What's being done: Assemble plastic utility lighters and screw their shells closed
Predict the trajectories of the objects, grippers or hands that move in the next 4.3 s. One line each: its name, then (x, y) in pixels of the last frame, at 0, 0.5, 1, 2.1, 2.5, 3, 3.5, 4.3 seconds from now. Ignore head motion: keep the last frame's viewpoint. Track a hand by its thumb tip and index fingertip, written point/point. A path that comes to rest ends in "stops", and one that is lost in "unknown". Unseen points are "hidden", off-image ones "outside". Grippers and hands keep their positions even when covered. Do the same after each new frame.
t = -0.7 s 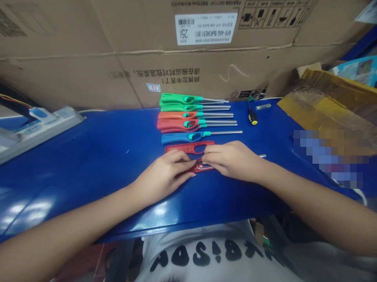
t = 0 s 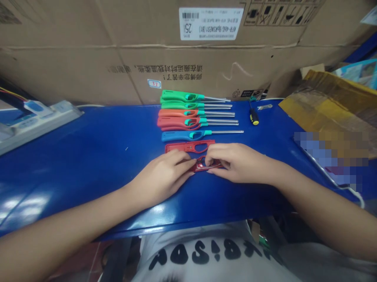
left hand: (193, 172)/(199, 164) (193, 174)/(203, 168) (194, 174)/(203, 167) (191, 175)/(203, 166) (192, 176)/(203, 166) (190, 176)/(203, 167) (186, 174)/(202, 168) (184, 171)/(203, 166)
right hand: (212, 171)/(212, 170) (213, 170)/(216, 174) (214, 165)/(214, 168) (214, 163)/(213, 168) (217, 166)/(211, 170) (221, 141)/(220, 145) (265, 115)/(263, 104) (257, 107)/(263, 102)

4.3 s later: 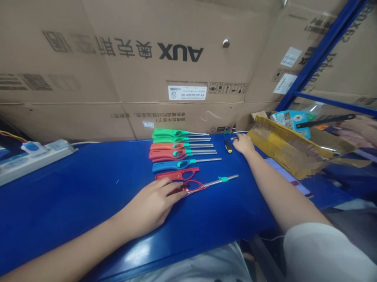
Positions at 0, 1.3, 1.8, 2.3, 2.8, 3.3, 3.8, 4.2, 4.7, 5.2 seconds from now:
red lighter body with metal nozzle: (187, 189) (187, 189) (187, 189) (187, 189) (185, 192) (182, 195) stops
small green plastic trigger: (226, 133) (232, 137) (233, 134) (231, 130) (210, 157) (207, 175) (191, 185) (186, 191) stops
left hand: (173, 198)/(190, 193) (175, 197)/(190, 192) (174, 197)/(189, 192) (174, 198)/(190, 191) (172, 197)/(185, 192) (173, 201)/(184, 188) (176, 200)/(181, 190) stops
right hand: (231, 138)/(234, 134) (227, 138)/(229, 134) (234, 137)/(230, 132) (231, 133)/(228, 128) (213, 158)/(209, 157) (213, 179)/(212, 172) (196, 188)/(197, 189) (193, 191)/(193, 194) (193, 195)/(194, 199) (194, 195)/(194, 199)

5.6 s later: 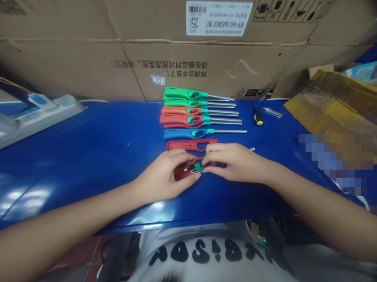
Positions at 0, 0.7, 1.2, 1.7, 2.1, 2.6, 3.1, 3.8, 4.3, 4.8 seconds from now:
small clear gas tank: (273, 112) (270, 112) (268, 112) (243, 108) (200, 158) (201, 163) (189, 151) (191, 155) stops
left hand: (198, 174)/(200, 164) (193, 165)/(196, 159) (190, 162)/(195, 155) (176, 178)/(195, 162) (196, 177)/(203, 146) (196, 167)/(207, 155) (186, 153)/(192, 155) (189, 156)/(188, 166) (192, 157)/(195, 164) (192, 156)/(192, 162)
right hand: (206, 170)/(205, 169) (268, 106)/(262, 99) (269, 118)/(270, 112) (229, 115)/(242, 112) (193, 171)/(197, 171) (197, 171)/(194, 174) (207, 171)/(202, 171) (207, 161)/(206, 164) stops

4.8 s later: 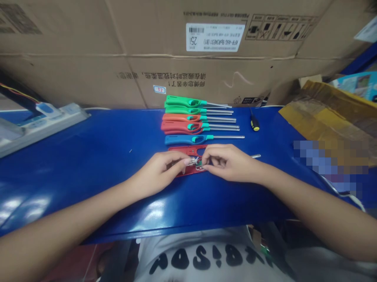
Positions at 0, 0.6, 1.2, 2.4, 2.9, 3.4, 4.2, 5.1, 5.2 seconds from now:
right hand: (206, 167)/(205, 167) (201, 164)/(202, 165) (201, 163)/(201, 165) (201, 163)/(201, 166) (201, 159)/(203, 162) (200, 160)/(204, 161) (201, 157)/(201, 160) (200, 161)/(201, 162) (200, 160)/(201, 162)

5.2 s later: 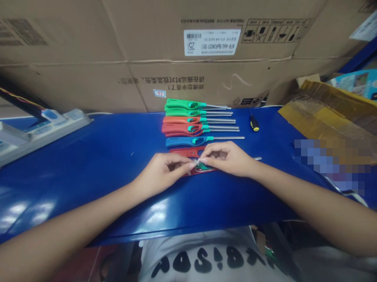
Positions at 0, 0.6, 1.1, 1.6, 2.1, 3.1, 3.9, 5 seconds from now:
small clear gas tank: (196, 163) (192, 170) (190, 171) (191, 172) (191, 172) hidden hidden hidden
left hand: (195, 166)/(196, 167) (192, 172)/(192, 171) (189, 176)/(193, 172) (188, 177)/(190, 176) (189, 177)/(190, 175) (194, 185)/(207, 173) (194, 181)/(205, 172) (196, 181)/(203, 172)
right hand: (201, 161)/(201, 163) (203, 154)/(199, 155) (202, 155)/(199, 156) (209, 184)/(194, 174) (216, 186)/(195, 172) (215, 167)/(213, 170) stops

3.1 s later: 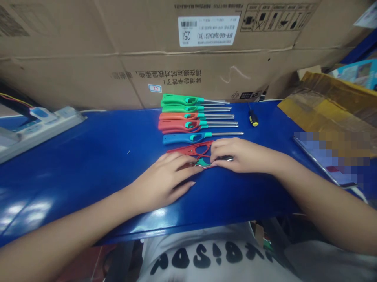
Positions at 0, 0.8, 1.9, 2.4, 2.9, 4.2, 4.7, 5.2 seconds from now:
red lighter body with metal nozzle: (199, 164) (199, 164) (199, 165) (199, 165) (199, 164) (195, 170) (195, 171) (191, 164)
red lighter shell cover: (192, 150) (192, 150) (192, 150) (192, 150) (193, 149) (192, 165) (192, 165) (189, 161)
left hand: (192, 182)/(205, 170) (192, 178)/(204, 169) (195, 179)/(201, 169) (194, 178)/(201, 168) (188, 175)/(201, 169) (183, 175)/(187, 166) (184, 175)/(188, 167) (184, 168)/(184, 159)
right hand: (213, 164)/(212, 166) (213, 163)/(211, 167) (211, 164)/(210, 167) (211, 165)/(210, 168) (211, 151)/(210, 152) (205, 170)/(198, 158) (206, 171)/(200, 160) (201, 166)/(201, 156)

